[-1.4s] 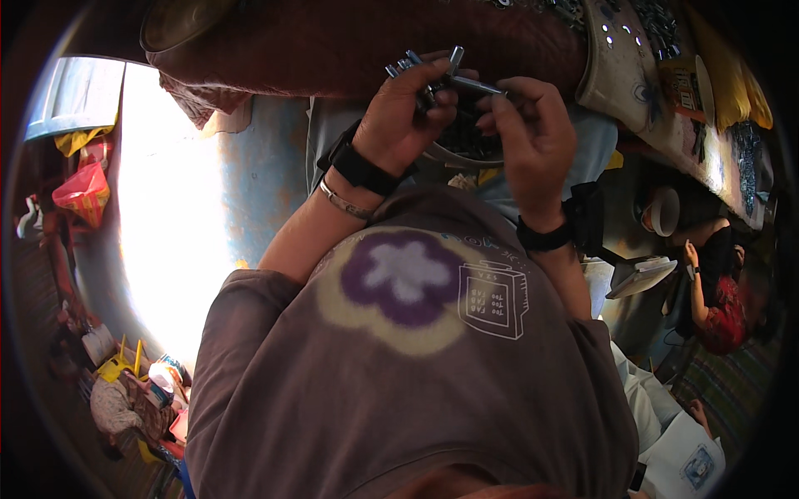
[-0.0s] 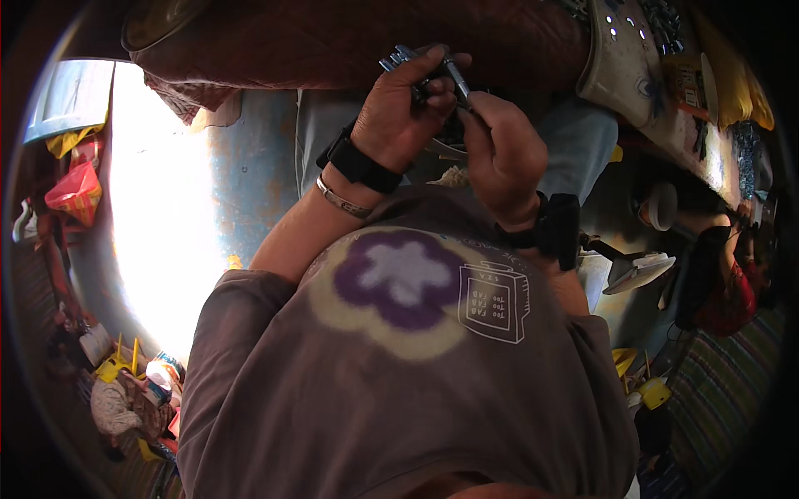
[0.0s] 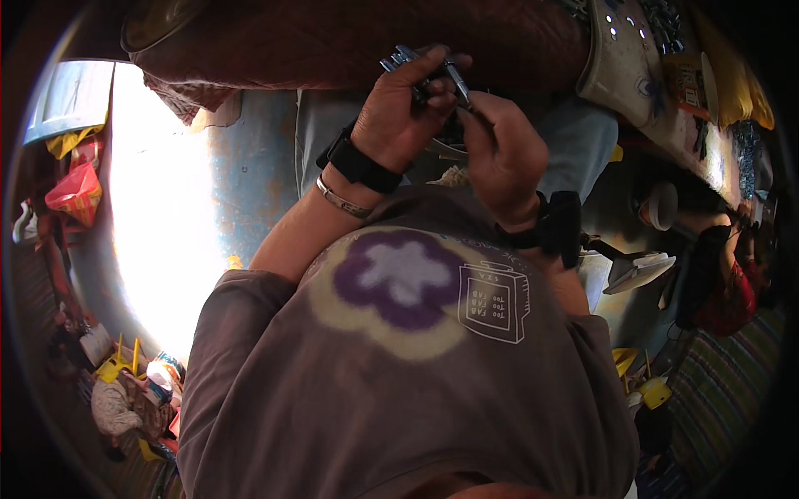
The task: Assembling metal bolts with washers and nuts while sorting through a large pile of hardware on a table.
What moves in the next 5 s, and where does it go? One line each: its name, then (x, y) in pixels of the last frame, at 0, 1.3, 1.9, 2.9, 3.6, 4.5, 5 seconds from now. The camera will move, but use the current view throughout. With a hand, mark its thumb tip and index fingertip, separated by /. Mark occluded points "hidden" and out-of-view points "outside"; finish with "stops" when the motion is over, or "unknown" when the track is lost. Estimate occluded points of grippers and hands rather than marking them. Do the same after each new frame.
bunch of steel bolts: (402, 61) (411, 53) (395, 40) (386, 39) (360, 39) (362, 41) (392, 55)
steel anchor bolt: (458, 82) (446, 44) (426, 29) (423, 30) (395, 25) (394, 28) (424, 53)
left hand: (431, 50)/(444, 53) (448, 64)/(438, 53) (433, 46)/(422, 43) (423, 48)/(412, 38) (398, 44)/(387, 34) (395, 48)/(384, 39) (423, 70)/(407, 57)
right hand: (466, 116)/(473, 98) (498, 16)/(500, 1) outside outside outside (409, 21)/(402, 12) (428, 35)/(429, 41)

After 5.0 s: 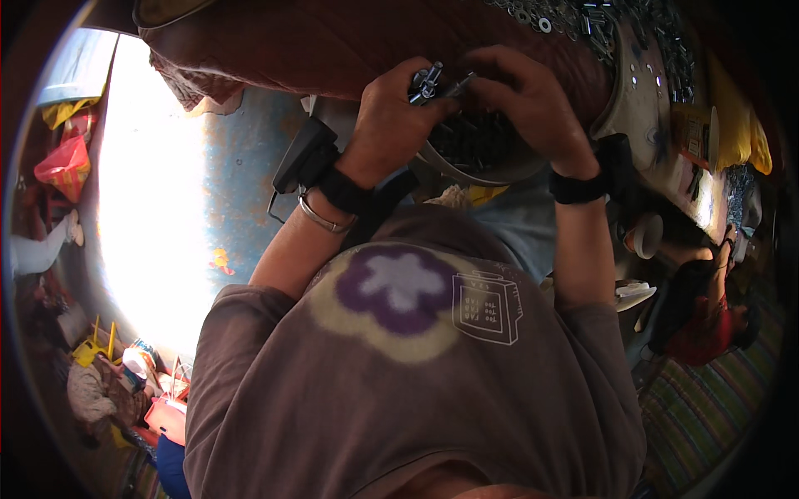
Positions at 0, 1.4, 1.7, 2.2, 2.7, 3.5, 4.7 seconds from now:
bunch of steel bolts: (426, 84) (448, 104) (455, 108) (460, 109) (467, 105) (446, 95) (444, 88)
steel anchor bolt: (458, 87) (484, 110) (480, 119) (488, 120) (498, 115) hidden hidden
steel anchor bolt: hidden hidden hidden hidden hidden (460, 88) (475, 81)
left hand: (455, 105)/(440, 88) (475, 129)/(465, 112) (473, 132)/(466, 113) (480, 134)/(472, 115) (487, 130)/(477, 112) (475, 111)/(472, 96) (469, 100)/(468, 89)
right hand: (473, 75)/(469, 79) (501, 110)/(497, 94) (502, 112)/(498, 105) (505, 108)/(498, 118) (539, 99)/(508, 79) (555, 51)/(561, 40) (498, 85)/(492, 74)

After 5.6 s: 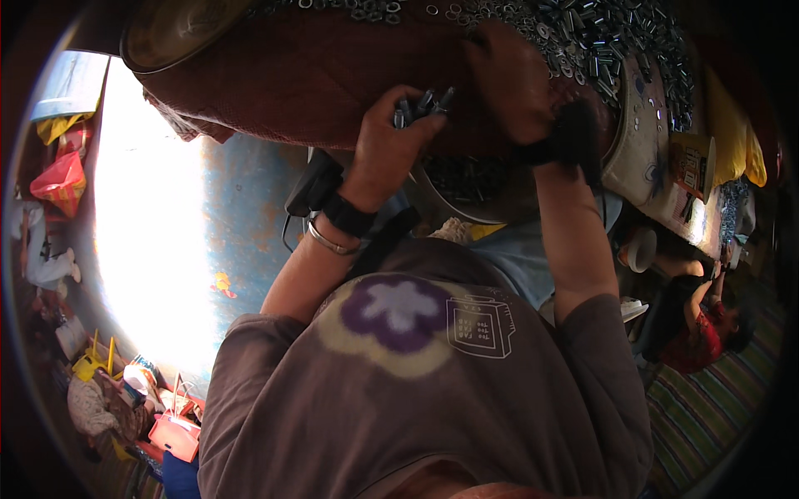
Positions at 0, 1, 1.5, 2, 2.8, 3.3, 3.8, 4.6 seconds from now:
bunch of steel bolts: (409, 110) (392, 98) (390, 99) (410, 123) (449, 164) (440, 153) (457, 145) (451, 153)
steel anchor bolt: (443, 101) (430, 87) (432, 86) (452, 117) (483, 170) (485, 152) hidden hidden
left hand: (442, 121)/(432, 108) (429, 107)/(418, 95) (429, 106)/(418, 91) (445, 139)/(438, 124) (482, 188)/(478, 171) (487, 176)/(478, 163) (489, 153)/(485, 152) (479, 152)/(482, 161)
right hand: (466, 45)/(482, 36) (454, 5)/outside (451, 27)/(453, 14) (472, 115)/(475, 106) (509, 172)/(505, 172) (547, 248)/(538, 175) (566, 150)/(576, 134) (585, 86)/(593, 84)

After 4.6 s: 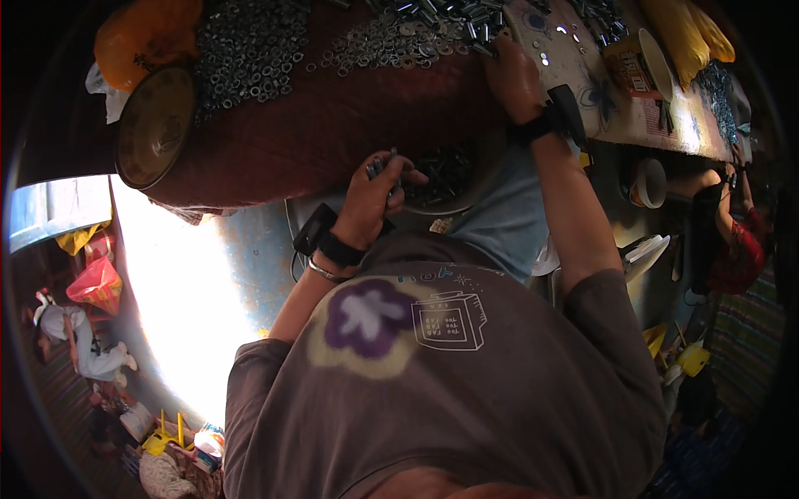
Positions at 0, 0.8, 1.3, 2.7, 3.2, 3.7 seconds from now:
bunch of steel bolts: (376, 168) (371, 157) (362, 150) (309, 141) stops
steel anchor bolt: (391, 157) (396, 143) (392, 133) (331, 117) stops
left hand: (397, 158)/(407, 163) (399, 154)/(403, 151) (392, 147)/(391, 142) (335, 132)/(335, 129) (333, 128)/(330, 123) (334, 128)/(331, 123)
right hand: (485, 51)/(494, 45) (448, 52)/(456, 43) (407, 118)/(410, 107) (352, 68)/(354, 64) (329, 110)/(333, 95) (334, 104)/(331, 95)

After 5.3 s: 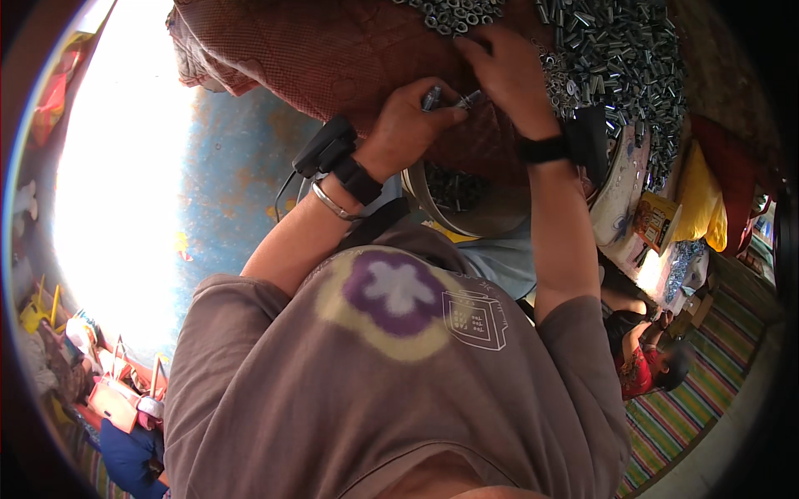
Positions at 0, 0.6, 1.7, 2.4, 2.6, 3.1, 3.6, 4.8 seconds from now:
bunch of steel bolts: (432, 97) (437, 94) (462, 140) (487, 179) (485, 183) (479, 161) (479, 145) (466, 132)
steel anchor bolt: (467, 101) (477, 97) (497, 151) hidden hidden hidden hidden hidden
steel anchor bolt: hidden hidden hidden hidden hidden (501, 163) (509, 150) (498, 135)
left hand: (463, 113)/(459, 105) (464, 117)/(462, 108) (489, 165)/(487, 153) (501, 199)/(502, 193) (499, 204)/(499, 198) (499, 179)/(497, 172) (507, 162)/(503, 158) (494, 150)/(493, 140)
right hand: (463, 43)/(472, 37) (485, 103)/(484, 90) (549, 234)/(547, 177) (516, 187)/(518, 176) (511, 188)/(508, 185) (534, 164)/(531, 160) (570, 114)/(574, 105) (510, 142)/(510, 129)

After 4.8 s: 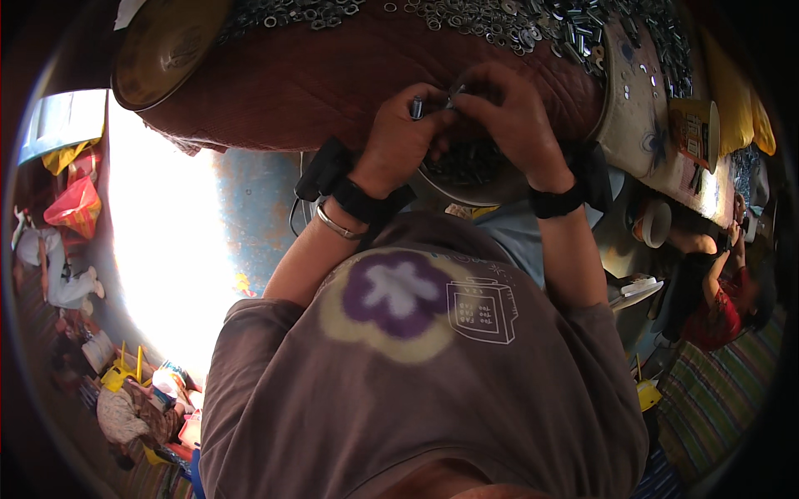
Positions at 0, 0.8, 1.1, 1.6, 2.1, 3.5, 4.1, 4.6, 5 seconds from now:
bunch of steel bolts: (417, 109) (370, 90) (375, 88) (372, 87) (373, 86) (384, 102) (417, 136) (432, 157) (440, 173)
steel anchor bolt: (452, 97) (408, 73) (409, 74) (406, 72) (406, 71) (420, 94) (446, 138) (468, 163) (473, 182)
left hand: (453, 115)/(451, 105) (406, 89)/(405, 81) (408, 89)/(405, 82) (407, 88)/(404, 82) (406, 87)/(403, 80) (415, 112)/(412, 102) (446, 150)/(442, 138) (465, 175)/(460, 165) (468, 192)/(467, 181)
right hand: (460, 99)/(460, 86) (448, 27)/(448, 20) (451, 40)/(450, 32) (443, 39)/(447, 29) (422, 58)/(423, 51) (433, 90)/(427, 75) (458, 127)/(458, 124) (485, 160)/(479, 147) (494, 183)/(487, 173)

